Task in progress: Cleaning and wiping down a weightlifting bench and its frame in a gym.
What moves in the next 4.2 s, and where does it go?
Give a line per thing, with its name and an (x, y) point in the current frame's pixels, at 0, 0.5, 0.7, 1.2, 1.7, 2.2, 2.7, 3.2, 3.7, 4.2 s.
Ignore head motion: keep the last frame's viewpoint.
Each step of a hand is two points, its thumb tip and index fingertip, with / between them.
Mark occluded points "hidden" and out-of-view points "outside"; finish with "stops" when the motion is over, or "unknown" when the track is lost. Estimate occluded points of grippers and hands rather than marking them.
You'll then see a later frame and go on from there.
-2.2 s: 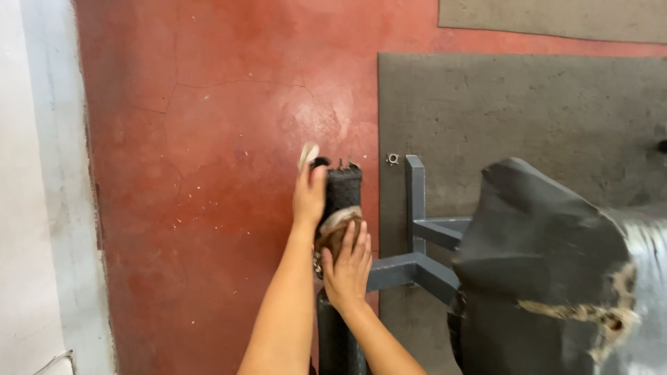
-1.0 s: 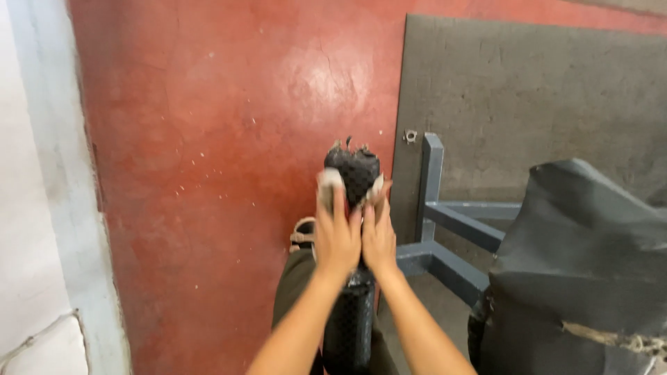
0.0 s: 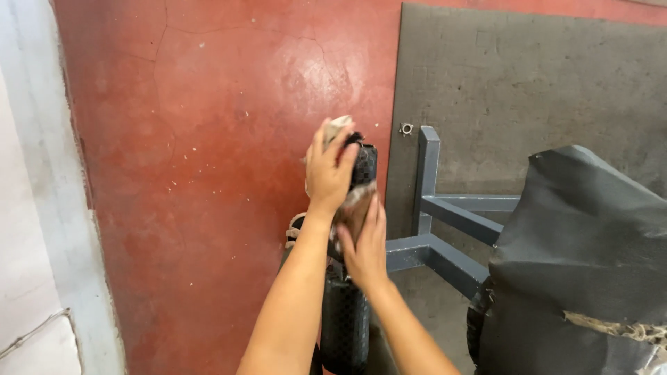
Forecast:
beige, red and black rag: (333, 141) (341, 164) (328, 135) (330, 177) (351, 282) (352, 339) (344, 347) (343, 297) (349, 308) (342, 337)
brown and beige rag: (356, 208) (374, 203) (358, 202) (379, 211) (392, 288) (384, 314) (378, 322) (370, 343) (384, 341) (383, 311)
left hand: (357, 153)/(352, 130) (353, 189)/(352, 166) (331, 135)/(331, 134) (363, 194)/(354, 164) (379, 290)/(355, 265) (379, 339)/(340, 323) (364, 349)/(342, 324) (346, 308)/(348, 291) (384, 314)/(347, 290) (374, 350)/(340, 323)
right hand: (339, 225)/(374, 193) (362, 215)/(378, 194) (336, 222)/(378, 191) (372, 235)/(383, 207) (398, 299)/(391, 288) (386, 326)/(381, 301) (374, 343)/(385, 314) (360, 358)/(391, 336) (380, 350)/(394, 324) (387, 322)/(389, 294)

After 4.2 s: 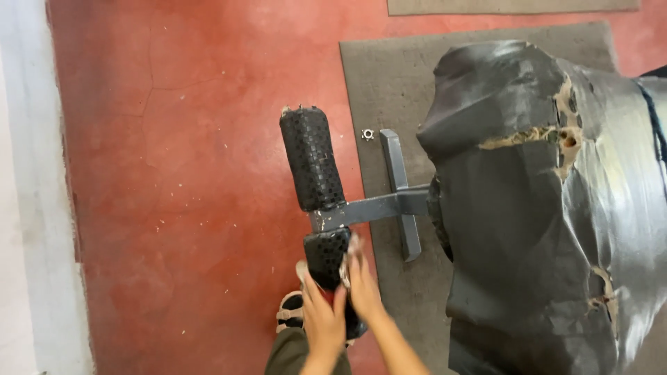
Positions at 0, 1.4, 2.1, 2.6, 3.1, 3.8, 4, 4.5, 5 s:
beige, red and black rag: (311, 281) (302, 227) (322, 264) (343, 273) (520, 194) (535, 217) (524, 113) (450, 78) (599, 110)
brown and beige rag: (351, 258) (340, 292) (356, 257) (529, 280) (595, 163) (615, 175) (605, 172) (607, 148) (599, 197)
left hand: (343, 290)/(309, 270) (291, 232)/(313, 240) (355, 280)/(351, 256) (354, 314)/(354, 278) (554, 218)/(546, 177) (564, 238)/(544, 200) (537, 124)/(527, 90) (467, 55)/(446, 80) (629, 140)/(617, 102)
right hand: (353, 263)/(357, 245) (320, 311)/(362, 282) (361, 270)/(361, 263) (555, 301)/(536, 282) (577, 183)/(595, 148) (585, 194)/(610, 159) (578, 193)/(603, 157) (571, 167)/(606, 134) (580, 190)/(596, 172)

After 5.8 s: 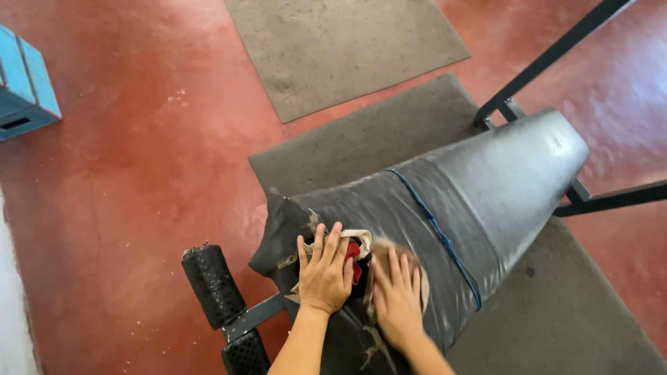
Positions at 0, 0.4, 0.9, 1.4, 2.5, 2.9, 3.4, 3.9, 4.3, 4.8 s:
beige, red and black rag: (339, 253) (340, 250) (348, 258) (349, 258) (360, 255) (355, 250) (410, 343) (363, 225) (458, 342) (466, 306)
brown and beige rag: (396, 271) (388, 199) (396, 290) (413, 339) outside (353, 333) outside (492, 326) (516, 304) (495, 259)
left hand: (352, 260)/(346, 234) (354, 258)/(347, 230) (362, 263)/(363, 238) (363, 264)/(368, 245) (369, 261)/(373, 243) (367, 258)/(371, 240) (418, 350)/(423, 323) (384, 237)/(369, 218) (475, 343)/(474, 326) (475, 303)/(469, 274)
right hand: (376, 283)/(375, 253) (370, 202)/(376, 180) (365, 303)/(372, 273) (390, 352)/(396, 323) outside (337, 363)/(327, 345) outside (518, 326)/(490, 320) (540, 304)/(512, 316) (508, 272)/(498, 264)

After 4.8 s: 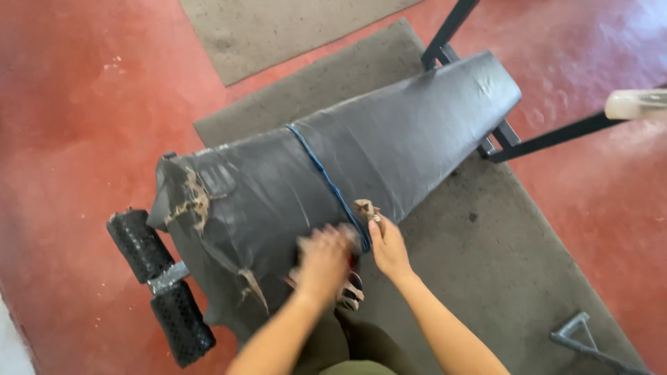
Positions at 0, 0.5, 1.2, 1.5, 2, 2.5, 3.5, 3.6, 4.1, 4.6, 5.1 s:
beige, red and black rag: (328, 255) (259, 154) (325, 225) (348, 194) (329, 144) (330, 123) (366, 141) (381, 131) (453, 90) (502, 63) (538, 44)
brown and beige rag: (366, 214) (359, 207) (355, 180) (385, 156) (381, 167) (377, 151) (401, 139) (415, 134) (486, 103) (528, 90) (555, 85)
left hand: (339, 253)/(334, 227) (276, 156)/(263, 136) (342, 230)/(346, 211) (361, 203)/(357, 185) (344, 147)/(328, 129) (347, 125)/(337, 104) (384, 150)/(377, 129) (399, 140)/(395, 120) (467, 98)/(473, 84) (514, 74)/(526, 65) (557, 52)/(558, 46)
right hand: (371, 225)/(372, 218) (336, 207)/(344, 197) (358, 183)/(358, 182) (390, 156)/(385, 147) (370, 187)/(363, 169) (362, 161)/(364, 140) (387, 150)/(385, 132) (401, 143)/(400, 126) (471, 108)/(476, 93) (513, 91)/(523, 78) (542, 80)/(555, 73)

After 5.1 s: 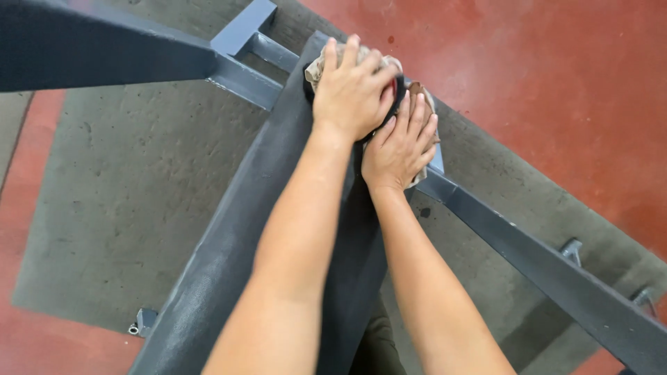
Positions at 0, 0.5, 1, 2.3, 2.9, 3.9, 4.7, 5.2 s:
beige, red and black rag: (349, 75) (224, 161) outside (170, 270) (231, 102) (368, 74) outside outside
brown and beige rag: (415, 125) (299, 136) outside (228, 223) (298, 75) (409, 111) (243, 333) outside
left hand: (390, 83)/(388, 64) (251, 149)/(218, 129) outside (193, 256)/(171, 231) (259, 93)/(244, 60) (395, 89)/(405, 68) outside/(198, 357) outside
right hand: (390, 122)/(407, 95) (272, 154)/(261, 123) outside (218, 246)/(189, 225) (276, 94)/(259, 59) (389, 107)/(413, 86) (237, 367)/(213, 344) outside

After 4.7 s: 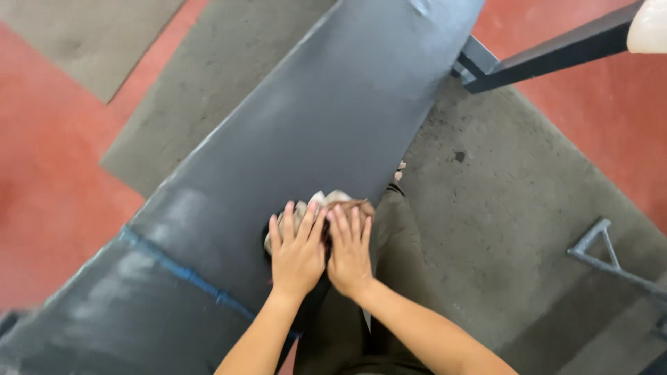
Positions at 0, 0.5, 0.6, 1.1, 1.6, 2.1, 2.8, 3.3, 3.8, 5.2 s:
beige, red and black rag: (294, 226) (245, 289) (246, 276) (289, 204) (346, 107) outside outside (141, 161) (199, 210) outside
brown and beige rag: (349, 214) (302, 260) (304, 247) (340, 187) (394, 107) outside outside (216, 140) (263, 201) outside
left hand: (318, 235)/(326, 206) (272, 292)/(265, 265) (275, 278)/(270, 251) (315, 206)/(312, 178) (369, 114)/(377, 87) outside outside (174, 162)/(161, 139) (222, 221)/(220, 192) outside
right hand: (332, 243)/(328, 210) (291, 289)/(271, 263) (294, 277)/(277, 250) (327, 214)/(319, 183) (378, 130)/(379, 101) (467, 16)/outside outside (211, 172)/(174, 136) (254, 223)/(229, 193) outside

